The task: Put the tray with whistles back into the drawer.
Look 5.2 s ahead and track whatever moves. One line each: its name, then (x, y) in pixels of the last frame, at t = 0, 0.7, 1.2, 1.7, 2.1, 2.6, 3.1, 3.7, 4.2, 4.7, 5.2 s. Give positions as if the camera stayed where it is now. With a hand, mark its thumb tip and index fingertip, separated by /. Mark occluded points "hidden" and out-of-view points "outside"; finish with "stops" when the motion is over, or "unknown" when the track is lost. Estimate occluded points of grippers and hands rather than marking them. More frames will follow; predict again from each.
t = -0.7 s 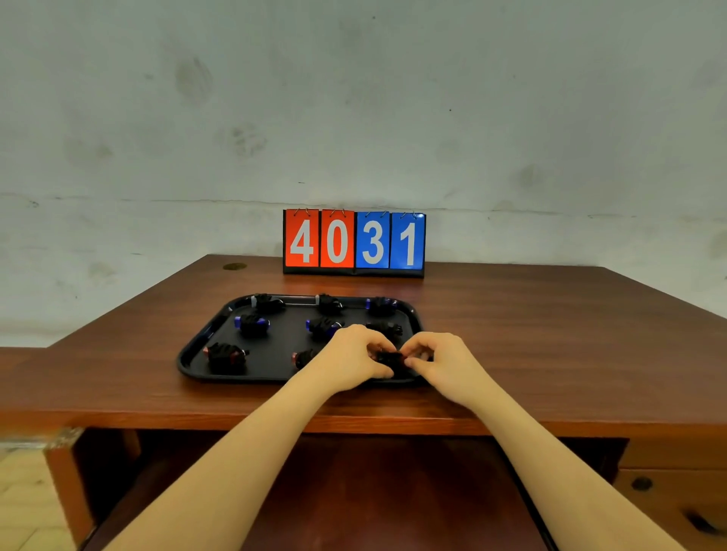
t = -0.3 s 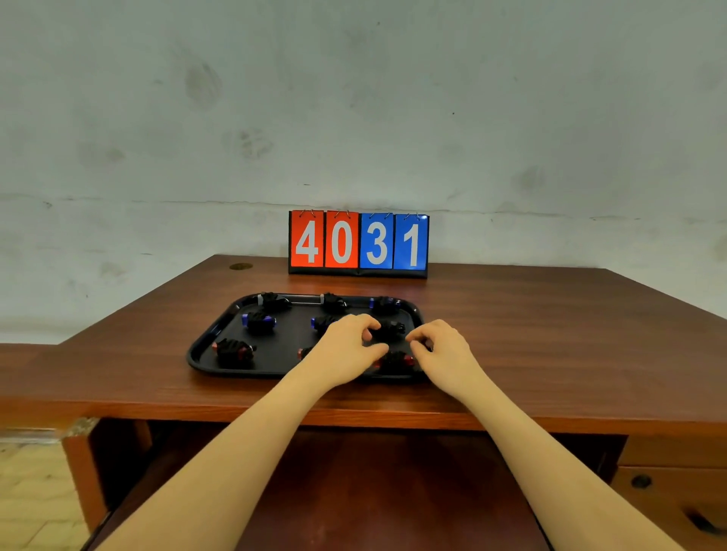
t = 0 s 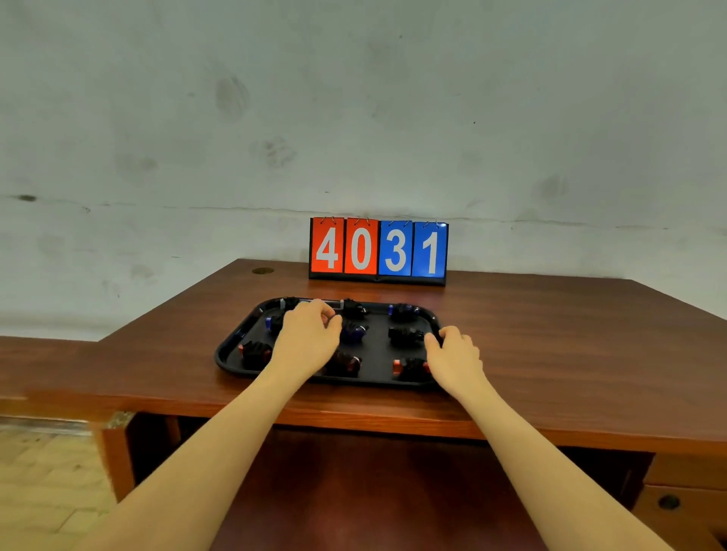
black tray with whistles: (335, 339) (339, 339) (338, 309) (305, 307) (281, 354) (259, 471) (295, 550) (309, 542) (309, 536) (316, 480) (325, 452)
wide wooden desk drawer: (369, 500) (369, 500) (369, 500) (369, 500) (369, 500) (369, 500) (369, 500) (369, 500) (332, 533) (338, 494) (347, 469)
red whistle with black string: (412, 368) (415, 370) (413, 354) (397, 379) (390, 460) outside outside outside outside outside hidden
left hand: (337, 313)/(333, 309) (270, 315)/(254, 321) (267, 293)/(250, 290) (228, 300)/(212, 290) (174, 356)/(144, 345) (122, 455)/(99, 455) (132, 548)/(123, 537) outside/(156, 522) outside outside (236, 494)/(238, 502)
right hand: (428, 334)/(439, 333) (415, 324)/(438, 333) (420, 302)/(440, 301) (406, 311)/(432, 304) (411, 368)/(441, 355) (452, 504)/(458, 484) outside outside outside outside (359, 494)/(372, 512)

